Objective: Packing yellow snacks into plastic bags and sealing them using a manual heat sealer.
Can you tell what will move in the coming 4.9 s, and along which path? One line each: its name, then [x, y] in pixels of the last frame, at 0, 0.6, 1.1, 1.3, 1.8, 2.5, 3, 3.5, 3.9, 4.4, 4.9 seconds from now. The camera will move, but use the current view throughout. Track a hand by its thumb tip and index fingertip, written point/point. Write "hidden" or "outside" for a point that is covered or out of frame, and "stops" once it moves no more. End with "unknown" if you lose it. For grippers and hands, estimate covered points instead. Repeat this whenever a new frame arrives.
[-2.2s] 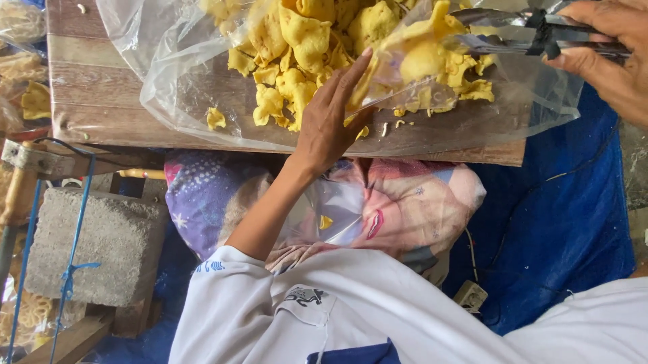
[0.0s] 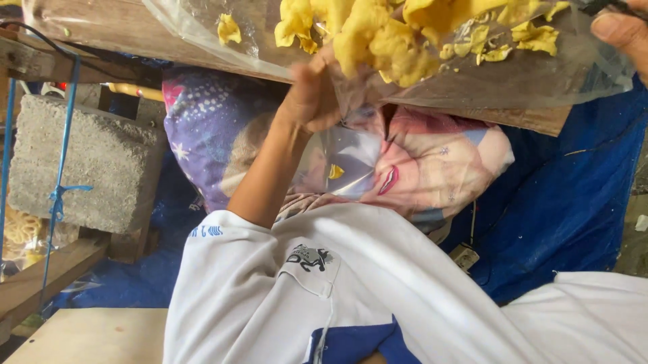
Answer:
metal tongs: [597, 6] [568, 19] [558, 53] [507, 68] [504, 6] [448, 47] stops
small clear plastic bag: [385, 56] [415, 35] [436, 71] [435, 76] [421, 51] [398, 14] [281, 43] [32, 140] outside outside outside
curved yellow cracker: [390, 45] [393, 55] [400, 96] [416, 87] [409, 85] hidden hidden hidden hidden hidden hidden
left hand: [329, 67]/[373, 29] [367, 65]/[377, 13] [297, 42]/[410, 50] [411, 110]/[428, 25] [392, 58]/outside outside outside outside outside outside outside
right hand: [591, 29]/[588, 7] [577, 42]/[575, 20] [568, 73]/[580, 37] [547, 77]/[557, 31] [497, 16]/outside outside outside [72, 40]/[44, 26] outside outside outside

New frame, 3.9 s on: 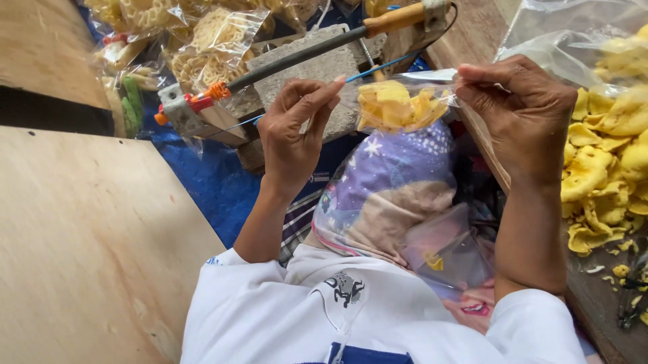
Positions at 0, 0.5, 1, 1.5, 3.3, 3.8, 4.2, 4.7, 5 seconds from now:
small clear plastic bag: [401, 103] [327, 101] [315, 95] [317, 95] hidden hidden hidden hidden hidden
left hand: [338, 100]/[341, 78] [259, 92]/[244, 104] [247, 85]/[234, 106] [249, 87]/[235, 105] unknown
right hand: [455, 86]/[464, 70] [373, 54]/[381, 52] [359, 37]/[361, 38] [361, 38]/[361, 39] [624, 304]/[611, 292] [596, 292]/[585, 281] [602, 307]/[588, 295] [628, 351]/[615, 336] [623, 348]/[611, 334]

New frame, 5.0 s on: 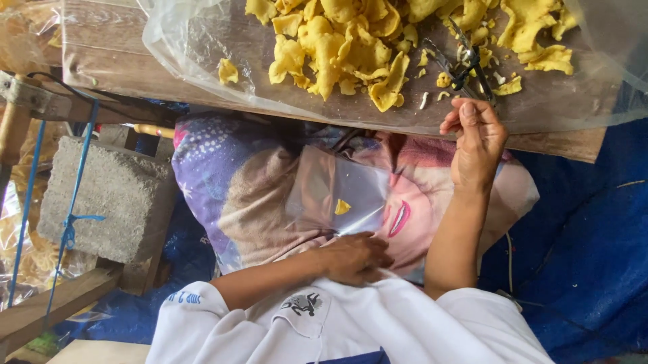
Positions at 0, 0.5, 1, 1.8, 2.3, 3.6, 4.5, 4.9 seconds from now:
metal tongs: [465, 70] [465, 70] [465, 70] [465, 70] [465, 70] outside [479, 1] outside
small clear plastic bag: [339, 194] [349, 193] [349, 198] [365, 201] [402, 136] [339, 59] [337, 60] [341, 53]
left hand: [382, 280]/[385, 268] [375, 230]/[384, 220] [376, 254]/[382, 227] [328, 173]/[343, 187] [372, 153]/[370, 123] [288, 88]/[297, 81] [283, 90]/[291, 81] [289, 91]/[300, 82]
right hand: [468, 104]/[456, 103] [447, 127]/[438, 124] [407, 167]/[403, 159] [387, 172]/[390, 164] [453, 106]/[459, 101] outside [487, 19]/[482, 19] outside

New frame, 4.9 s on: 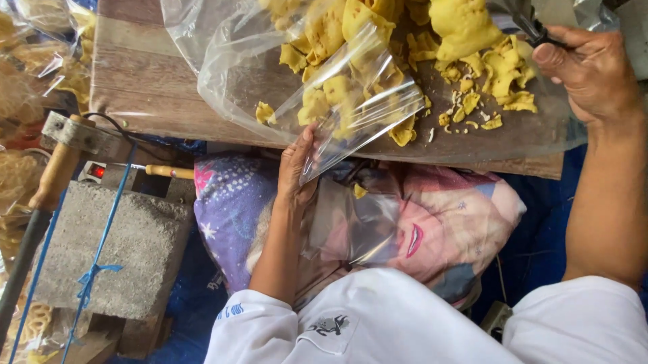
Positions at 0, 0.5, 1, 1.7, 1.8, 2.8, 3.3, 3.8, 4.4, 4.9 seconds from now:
metal tongs: [529, 25] [482, 101] [448, 184] [473, 62] [455, 71] [410, 57] [404, 46] [397, 35] [353, 57] [306, 86]
small clear plastic bag: [352, 101] [373, 125] [398, 222] [364, 205] [359, 207] [319, 149] [299, 163] [302, 151] [273, 173] [251, 173]
large round yellow cracker: [464, 25] [409, 101] [403, 214] [360, 199] [356, 202] [318, 154] [303, 167] [305, 155] [289, 179] [261, 180]
left hand: [309, 134]/[316, 125] [328, 143]/[334, 135] [384, 223]/[396, 208] [330, 196]/[350, 165] [330, 220]/[341, 164] [331, 185]/[297, 121] [317, 196]/[278, 146] [321, 186]/[276, 128] [305, 211]/[266, 173] [280, 202]/[226, 165]
right hand: [536, 56]/[536, 29] [500, 124]/[488, 88] [474, 192]/[442, 165] [466, 77]/[485, 54] [451, 83]/[472, 60] [410, 66]/[436, 57] unknown

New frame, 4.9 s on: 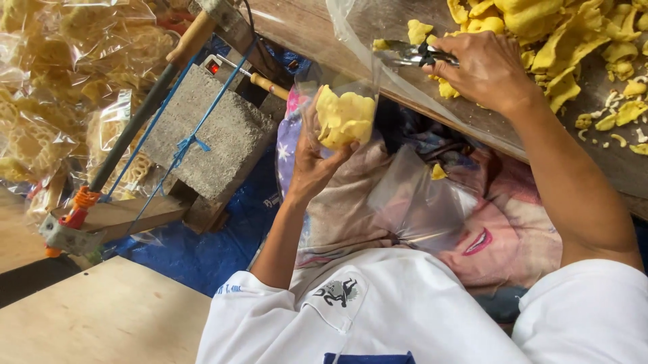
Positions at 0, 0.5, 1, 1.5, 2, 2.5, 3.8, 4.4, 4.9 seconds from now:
metal tongs: [423, 55] [422, 48] [425, 54] [436, 23] [412, 32] stops
small clear plastic bag: [344, 109] [330, 106] [340, 104] [302, 107] [266, 134] [184, 172] [116, 160] [125, 158] [254, 207]
large round yellow cracker: [346, 123] [333, 116] [342, 112] [305, 114] [273, 142] [191, 179] [122, 164] [130, 162] [259, 207]
left hand: [359, 147]/[326, 93] [344, 138]/[312, 94] [351, 137]/[325, 82] [319, 144]/[276, 89] [230, 152]/[182, 113] [103, 178]/[106, 172] [71, 191]/[75, 207] [76, 192]/[77, 206] [214, 171]/[225, 174]
right hand: [428, 69]/[438, 41] [430, 58]/[433, 40] [443, 75]/[426, 38] [442, 37]/outside [278, 63]/[283, 72] [187, 103]/[202, 92] [113, 103]/[122, 102] [125, 100]/[132, 96] [205, 161]/[204, 163]

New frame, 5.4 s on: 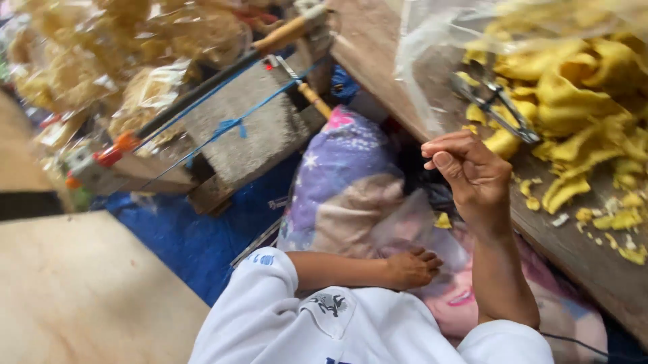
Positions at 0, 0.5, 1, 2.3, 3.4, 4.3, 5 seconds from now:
metal tongs: [493, 101] [493, 101] [493, 101] [509, 99] [614, 117] [571, 166] [583, 212]
small clear plastic bag: hidden [430, 248] [484, 270] [435, 113] [437, 129] [451, 141] [457, 175]
large curled yellow cracker: hidden hidden hidden hidden [567, 75] [518, 107] [492, 152]
left hand: [423, 279]/[432, 272] [434, 291]/[432, 287] [485, 234]/[479, 227] [399, 118]/[400, 116] [390, 133]/[395, 130] [400, 145]/[406, 137] [410, 155]/[421, 153]
right hand: [435, 150]/[427, 148] [528, 212]/[518, 206] [505, 239]/[509, 239] [519, 101]/[572, 83] [635, 117]/outside [571, 187]/[594, 159] [611, 249]/[615, 203]

